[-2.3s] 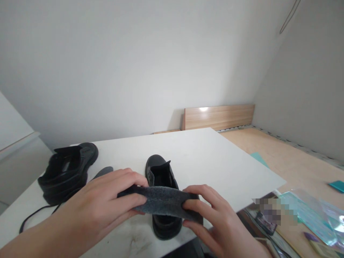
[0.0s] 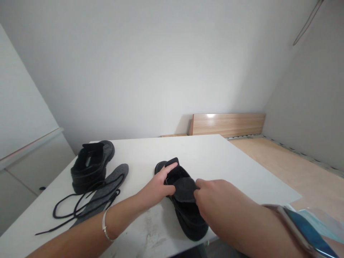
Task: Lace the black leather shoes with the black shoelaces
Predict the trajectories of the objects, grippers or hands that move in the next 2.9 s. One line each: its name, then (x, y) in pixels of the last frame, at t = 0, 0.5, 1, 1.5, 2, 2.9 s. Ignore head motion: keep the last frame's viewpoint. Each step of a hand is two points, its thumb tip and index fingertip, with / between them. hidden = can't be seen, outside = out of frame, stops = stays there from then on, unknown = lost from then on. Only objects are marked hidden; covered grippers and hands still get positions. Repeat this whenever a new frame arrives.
black shoelace: (81, 203) (81, 203) (81, 203) (81, 203) (81, 203) (94, 199)
left hand: (176, 192)/(178, 163) (172, 194)/(178, 164) (171, 194)/(179, 164) (168, 196)/(181, 166) (171, 194)/(183, 166) (94, 201)/(95, 198)
right hand: (205, 206)/(205, 212) (178, 186)/(177, 192) unknown

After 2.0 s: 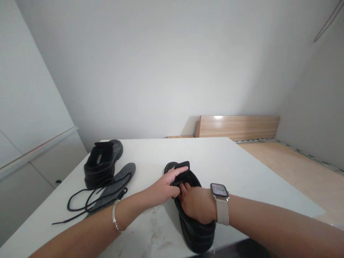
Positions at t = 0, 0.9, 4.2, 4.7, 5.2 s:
black shoelace: (91, 196) (105, 195) outside (215, 238) (206, 180)
left hand: (177, 196)/(189, 168) (103, 198)/(104, 195) (213, 242)/outside (62, 214)/(44, 221) outside/(24, 132)
right hand: (197, 211)/(182, 198) (190, 204)/(183, 209) unknown

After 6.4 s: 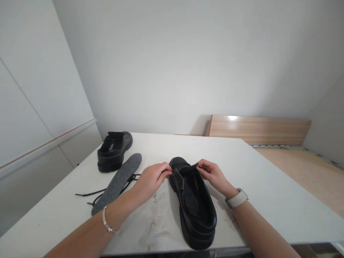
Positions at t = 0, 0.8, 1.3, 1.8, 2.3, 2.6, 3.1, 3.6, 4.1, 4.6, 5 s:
black leather shoe: (192, 201) (185, 209) (184, 209) (185, 209) (184, 211) (184, 211) stops
black shoelace: (184, 166) (186, 172) (184, 172) (184, 171) (182, 171) stops
left hand: (170, 171)/(172, 175) (172, 173)/(176, 176) (170, 176)/(175, 175) (170, 177)/(175, 175) (167, 178)/(176, 176) (164, 178)/(178, 179) (164, 179)/(177, 183) (165, 178)/(177, 177) (169, 176)/(170, 180) (169, 176)/(174, 175) (178, 177)/(176, 182)
right hand: (195, 168)/(196, 170) (194, 179)/(196, 185) (197, 177)/(194, 180) (198, 179)/(192, 181) (198, 179)/(186, 171) (198, 179)/(186, 177) (197, 179)/(187, 179) (198, 175)/(187, 174) (191, 181)/(188, 184) (189, 179)/(185, 180) (188, 177)/(185, 178)

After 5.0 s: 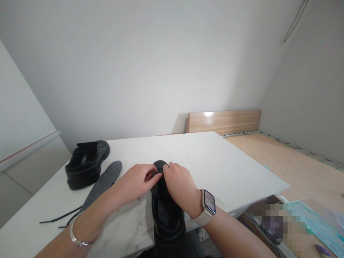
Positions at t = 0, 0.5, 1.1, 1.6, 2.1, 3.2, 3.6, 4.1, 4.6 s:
black shoelace: (161, 169) (156, 174) (142, 188) (142, 190) (144, 191) (165, 158) (165, 122) (155, 108) (170, 108)
left hand: (159, 175)/(157, 180) (152, 175)/(153, 180) (160, 166)/(152, 160) (150, 166)/(149, 165) unknown
right hand: (168, 172)/(166, 174) (162, 173)/(160, 174) (160, 165)/(157, 161) (160, 166)/(160, 165) (155, 181)/(151, 180) (164, 106)/(170, 109) (169, 41)/(175, 39) outside (175, 4)/(178, 10)

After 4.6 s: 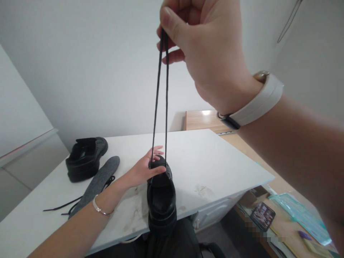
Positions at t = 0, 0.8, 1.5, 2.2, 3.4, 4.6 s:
black leather shoe: (161, 195) (161, 192) (161, 192) (161, 192) (161, 192) (161, 188)
black shoelace: (161, 104) (158, 127) (158, 165) (160, 165) (160, 162) (153, 142)
left hand: (165, 166)/(163, 152) (159, 65)/(168, 74) (108, 151)/(109, 152) (144, 170)/(147, 173) (147, 173)/(153, 174) (152, 111)/(152, 115)
right hand: (162, 15)/(163, 23) (175, 38)/(174, 44) (199, 151)/(197, 152) (171, 168)/(168, 170) (170, 171)/(163, 173) (150, 114)/(152, 112)

